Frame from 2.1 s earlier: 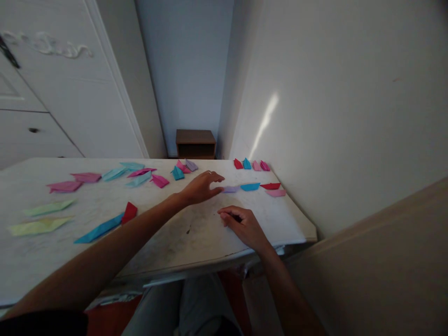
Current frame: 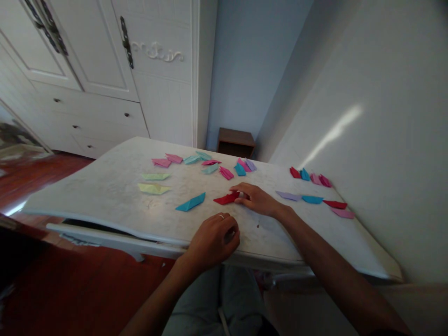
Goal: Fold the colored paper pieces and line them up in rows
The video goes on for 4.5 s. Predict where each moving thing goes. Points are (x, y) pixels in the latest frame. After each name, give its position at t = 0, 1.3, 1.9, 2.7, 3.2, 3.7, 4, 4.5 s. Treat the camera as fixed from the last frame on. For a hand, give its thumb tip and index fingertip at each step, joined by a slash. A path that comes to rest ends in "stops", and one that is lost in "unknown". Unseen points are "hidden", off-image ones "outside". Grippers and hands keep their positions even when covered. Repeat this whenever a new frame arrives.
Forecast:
red paper boat: (227, 199) (230, 209) (238, 198) (329, 218) (321, 214) (316, 209) (316, 207) (317, 206)
left hand: (236, 233)/(236, 237) (232, 211)/(231, 217) (231, 199)/(234, 210) (236, 210)/(231, 213) (239, 214)/(233, 214) stops
right hand: (236, 200)/(228, 192) (243, 213)/(243, 212) (252, 198)/(252, 201) (341, 214)/(343, 220) (343, 213)/(338, 217) (314, 224)/(312, 212) (313, 220)/(310, 206) (317, 213)/(312, 202)

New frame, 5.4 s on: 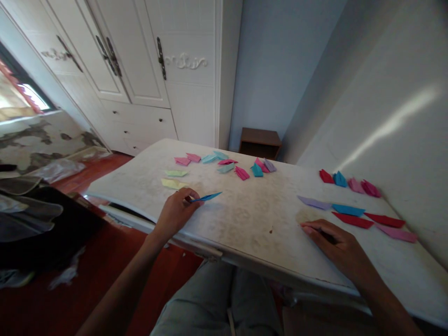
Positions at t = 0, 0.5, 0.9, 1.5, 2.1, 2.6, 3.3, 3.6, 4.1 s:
blue paper boat: (206, 197) (245, 195) (281, 199) (318, 213) (321, 214) (316, 209) stops
left hand: (203, 201)/(199, 201) (233, 194)/(235, 192) (272, 197)/(268, 195) (311, 210)/(307, 210) (316, 215)/(311, 212) (313, 210)/(305, 208) (313, 212)/(305, 201) (258, 204)/(255, 211) (219, 206)/(206, 212)
right hand: (307, 230)/(302, 227) (307, 228)/(300, 226) (306, 227)/(299, 228) (305, 237)/(299, 237) (304, 236)/(298, 236) (306, 234)/(299, 235) (307, 233)/(300, 234) (307, 234)/(299, 235) (284, 209)/(280, 211)

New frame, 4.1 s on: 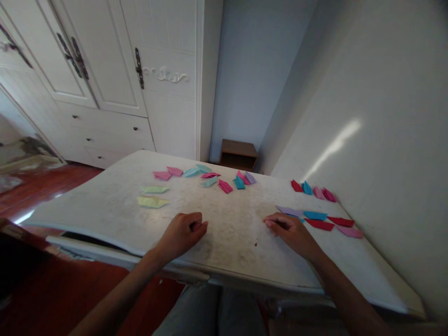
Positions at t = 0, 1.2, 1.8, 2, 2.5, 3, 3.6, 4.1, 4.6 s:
magenta paper crane: (225, 186) (217, 203) (222, 212) (222, 213) (223, 218) (305, 183) (305, 184) (286, 182) (285, 182)
left hand: (205, 224)/(190, 232) (212, 223)/(205, 221) (217, 219)/(217, 218) (216, 219)/(217, 217) (216, 223)/(216, 225) (213, 220)/(210, 220) stops
right hand: (266, 221)/(263, 223) (215, 211)/(221, 204) (226, 216)/(229, 211) (226, 217)/(230, 209) (226, 224)/(228, 218) (307, 184)/(310, 185) (307, 184)/(310, 185) (293, 178)/(291, 178) (292, 192)/(284, 188)

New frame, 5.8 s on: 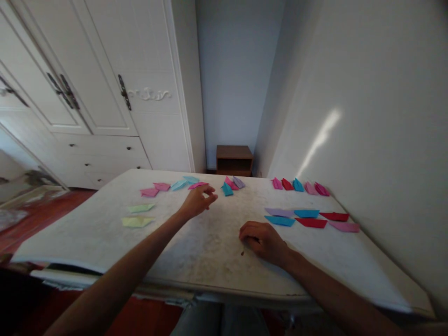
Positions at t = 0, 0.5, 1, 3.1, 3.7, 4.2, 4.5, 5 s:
blue paper crane: (227, 189) (227, 189) (229, 198) hidden (332, 204) stops
left hand: (218, 196)/(215, 194) (231, 194)/(224, 186) (232, 200)/(227, 187) unknown
right hand: (250, 238)/(241, 245) (251, 239)/(244, 247) (252, 239)/(244, 245) (238, 236)/(231, 223) (239, 238)/(232, 226) unknown

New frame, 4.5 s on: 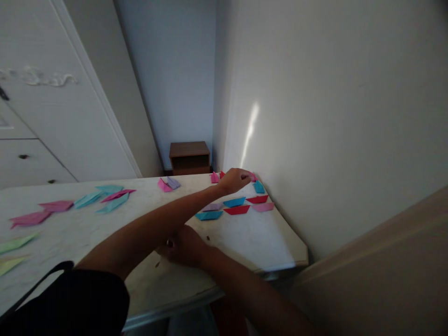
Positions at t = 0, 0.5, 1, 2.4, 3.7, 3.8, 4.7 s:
lavender paper crane: (173, 183) (173, 183) (173, 183) (91, 235) (247, 188) (246, 189) (242, 188)
left hand: (250, 179)/(250, 183) (158, 225)/(142, 231) (82, 274)/(57, 294) (69, 274)/(49, 298) (80, 268)/(60, 292) stops
right hand: (155, 249)/(157, 248) (155, 243)/(159, 251) (151, 214)/(156, 216) (94, 237)/(115, 232) (248, 184)/(255, 183) (248, 187)/(249, 185) (247, 191)/(244, 187)

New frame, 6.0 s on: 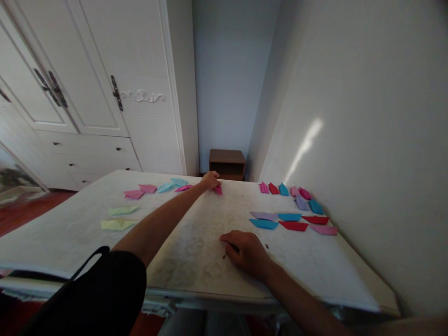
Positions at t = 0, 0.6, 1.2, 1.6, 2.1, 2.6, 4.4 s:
bright pink paper boat: (218, 189) (214, 192) (213, 195) (210, 196) (219, 195) (263, 215) (339, 245)
left hand: (222, 180)/(219, 177) (218, 190)/(219, 185) (220, 188)/(217, 189) (219, 191)/(216, 191) (221, 188)/(223, 190) (242, 205)/(244, 205) (331, 244)/(329, 240)

